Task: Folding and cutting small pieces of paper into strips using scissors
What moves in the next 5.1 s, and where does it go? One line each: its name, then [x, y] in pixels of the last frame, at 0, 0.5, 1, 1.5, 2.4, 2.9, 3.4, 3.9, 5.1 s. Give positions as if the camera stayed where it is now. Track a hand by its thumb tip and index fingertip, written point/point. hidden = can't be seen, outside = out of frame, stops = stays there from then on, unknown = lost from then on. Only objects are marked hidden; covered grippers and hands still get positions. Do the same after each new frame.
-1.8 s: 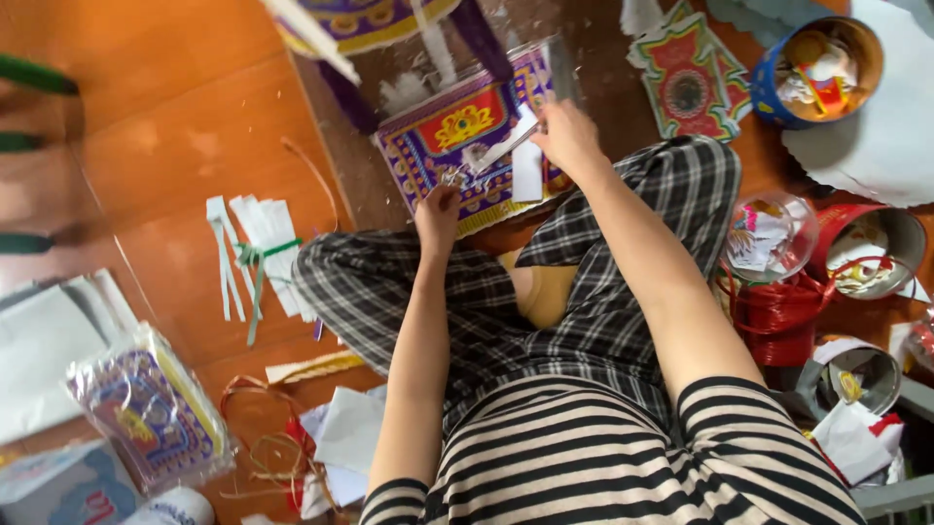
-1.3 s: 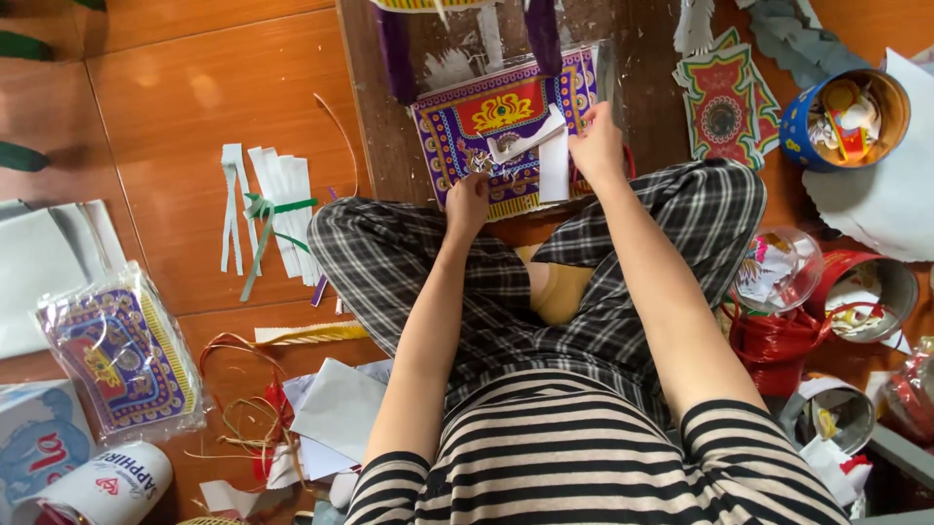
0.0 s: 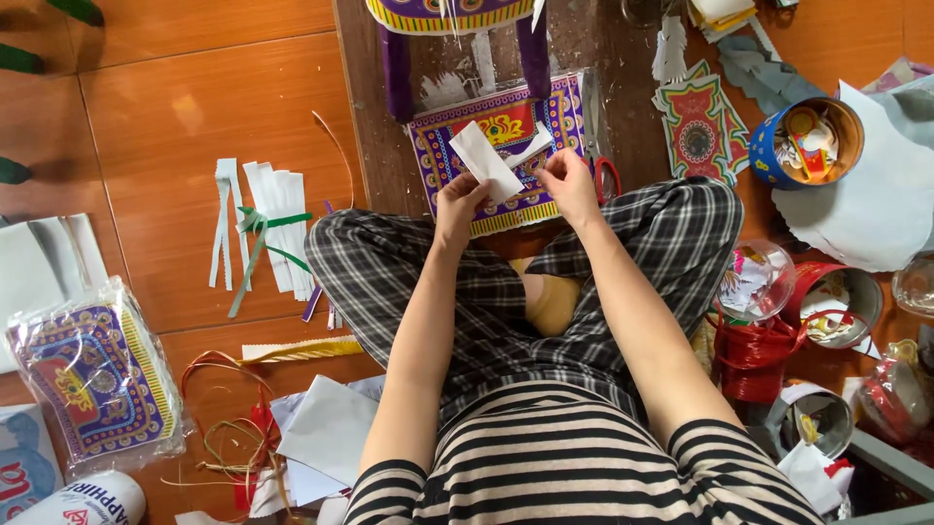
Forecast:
red-handled scissors: [601, 169] [601, 169] [601, 169] [601, 169] [601, 169] [601, 169] [601, 169] [579, 164] [478, 206]
folded white paper rectangle: [486, 162] [489, 165] [491, 166] [487, 164] [510, 179] [482, 161] [474, 164] [452, 156] [455, 151]
left hand: [489, 183]/[486, 180] [492, 186]/[489, 183] [494, 186]/[490, 184] [490, 183]/[488, 182] [509, 197]/[503, 196] [487, 181]/[483, 182] [480, 181]/[476, 184] [464, 172]/[461, 172] [469, 164]/[465, 168]
right hand: [534, 172]/[542, 171] [545, 160]/[553, 152] [573, 141]/[568, 149] [549, 148]/[544, 105] [534, 158]/[558, 131] [520, 165]/[525, 162] [524, 172]/[524, 173] [577, 166]/[597, 138] [481, 222]/[491, 209]

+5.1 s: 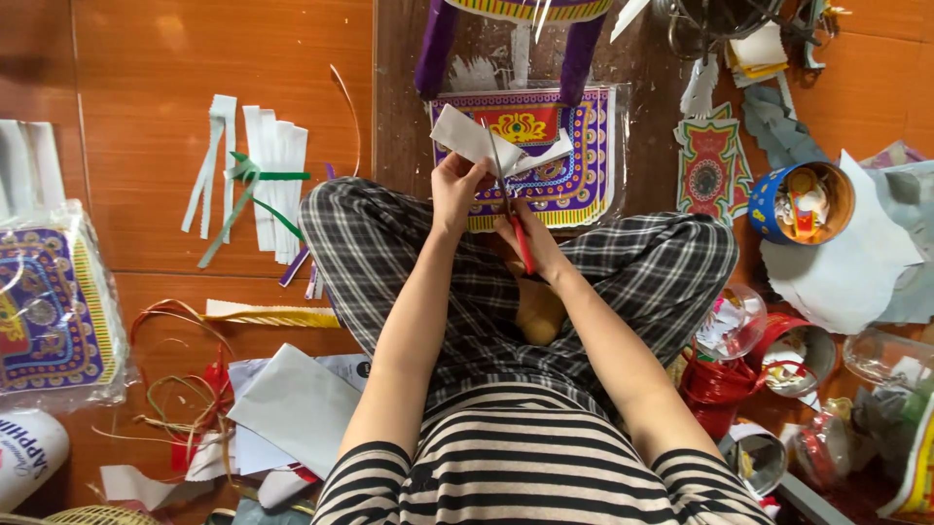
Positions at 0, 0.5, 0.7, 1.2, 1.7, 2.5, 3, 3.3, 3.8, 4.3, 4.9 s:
red-handled scissors: [509, 207] [513, 207] [513, 207] [516, 204] [516, 204] [511, 202] [519, 220] [520, 217] [530, 217] stops
folded white paper rectangle: [474, 141] [484, 140] [485, 140] [488, 161] [489, 157] [492, 140] [507, 144] [508, 152] [514, 155] [509, 165] [504, 181]
left hand: [486, 158]/[480, 161] [499, 160]/[493, 165] [504, 159]/[496, 163] [501, 169]/[499, 178] [507, 166]/[503, 177] [506, 163]/[502, 172] [507, 162]/[503, 173] [508, 169]/[505, 180] [516, 175]/[512, 184] [506, 172]/[503, 181] [498, 167]/[494, 177]
right hand: [488, 220]/[497, 209] [504, 227]/[504, 219] [523, 199]/[510, 222] [496, 219]/[494, 202] [501, 215]/[501, 194] [506, 236]/[500, 212] [514, 238]/[515, 224] [505, 234]/[508, 224] [519, 219]/[523, 219] [506, 235]/[512, 224] [500, 238]/[499, 229]

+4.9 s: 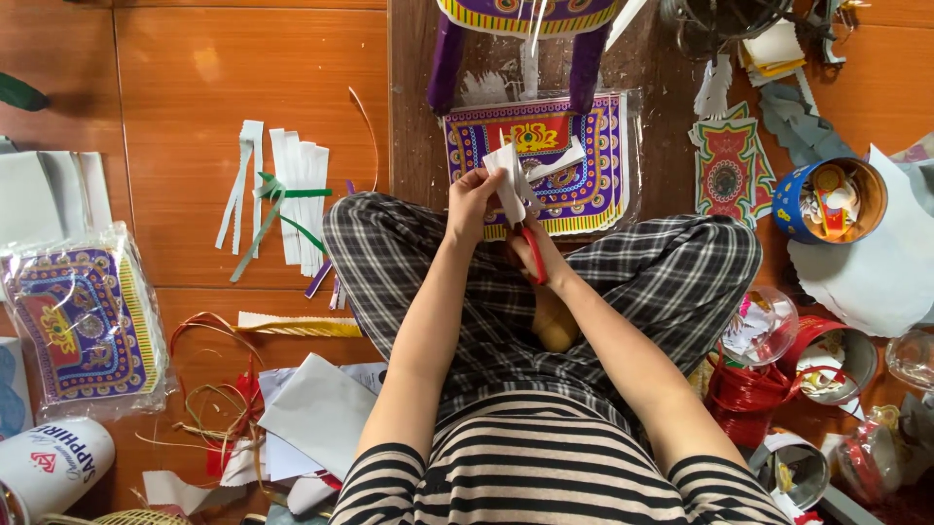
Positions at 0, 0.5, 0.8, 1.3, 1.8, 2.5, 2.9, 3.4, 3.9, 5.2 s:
folded white paper rectangle: [508, 184] [504, 188] [499, 199] [502, 201] [512, 206] [482, 209] [482, 214] [481, 208] [484, 195] [483, 193]
left hand: [501, 170]/[498, 180] [497, 164]/[497, 175] [507, 171]/[502, 181] [514, 181]/[507, 187] [504, 177]/[500, 184] [497, 187]/[499, 183] [500, 192]/[503, 189] [489, 196]/[488, 195] [492, 180]/[488, 178] [493, 183]/[482, 168]
right hand: [505, 241]/[504, 232] [504, 247]/[504, 241] [505, 240]/[507, 239] [508, 239]/[512, 226] [518, 185]/[509, 203] [527, 241]/[525, 220] [525, 243]/[525, 227] [525, 240]/[522, 228] [503, 247]/[504, 235] [498, 238]/[500, 229]

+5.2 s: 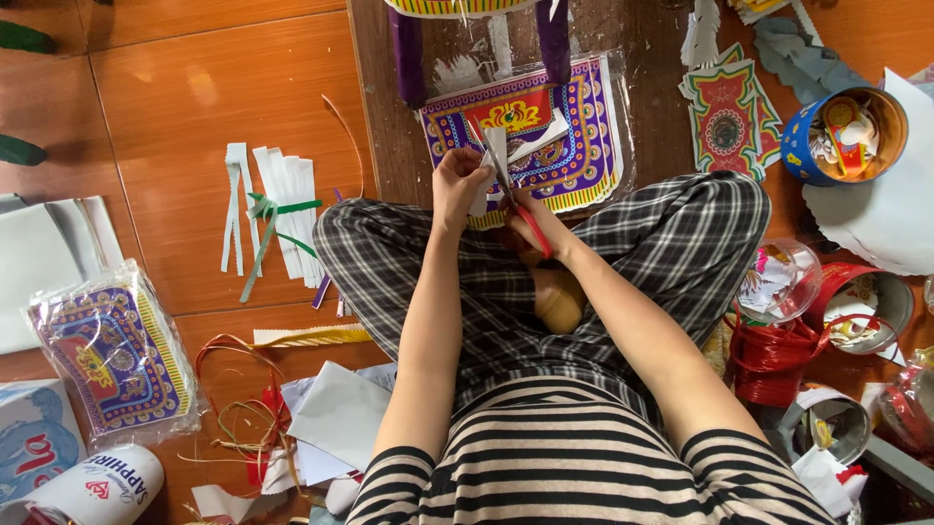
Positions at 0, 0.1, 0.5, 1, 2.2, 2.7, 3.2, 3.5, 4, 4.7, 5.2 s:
left hand: [491, 169]/[479, 156] [492, 170]/[480, 156] [497, 166]/[485, 157] [490, 158]/[485, 164] [486, 159]/[478, 144] [481, 159]/[455, 136] [485, 167]/[459, 137] [491, 167]/[487, 169] stops

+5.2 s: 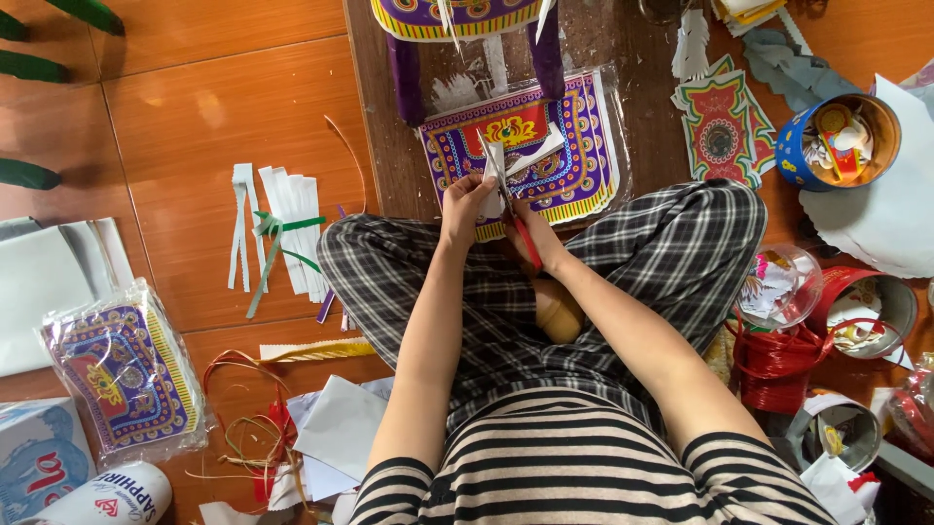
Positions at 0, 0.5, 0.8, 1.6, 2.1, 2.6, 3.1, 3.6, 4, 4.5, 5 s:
folded white paper rectangle: [492, 185] [490, 187] [489, 189] [484, 159] stops
left hand: [493, 180]/[490, 184] [494, 180]/[489, 182] [495, 182]/[490, 182] [484, 173]/[482, 180] [485, 175]/[484, 179] [487, 173]/[484, 177] [488, 173]/[485, 178] [492, 177]/[479, 171] [491, 181]/[477, 170] stops

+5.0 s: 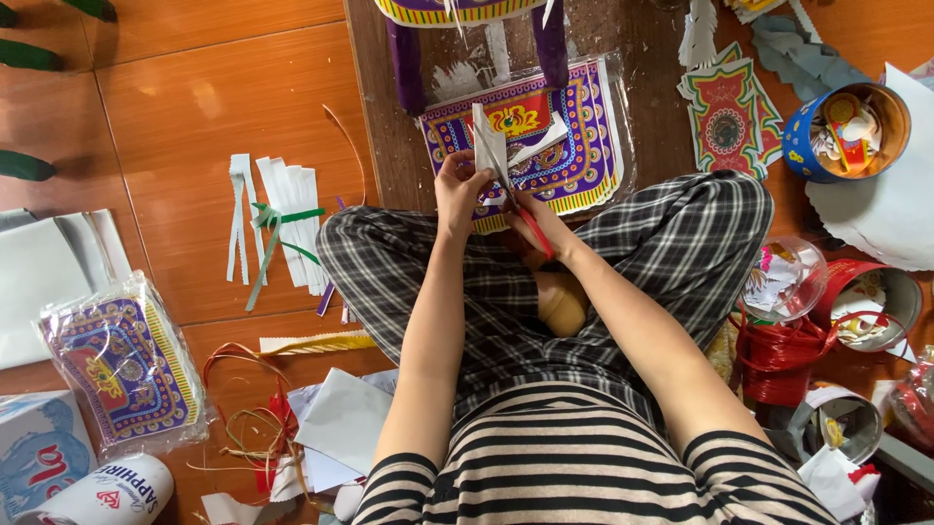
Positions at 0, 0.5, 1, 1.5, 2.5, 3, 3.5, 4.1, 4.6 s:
left hand: [492, 171]/[475, 152] [493, 170]/[481, 160] [492, 167]/[476, 160] [491, 166]/[485, 171] stops

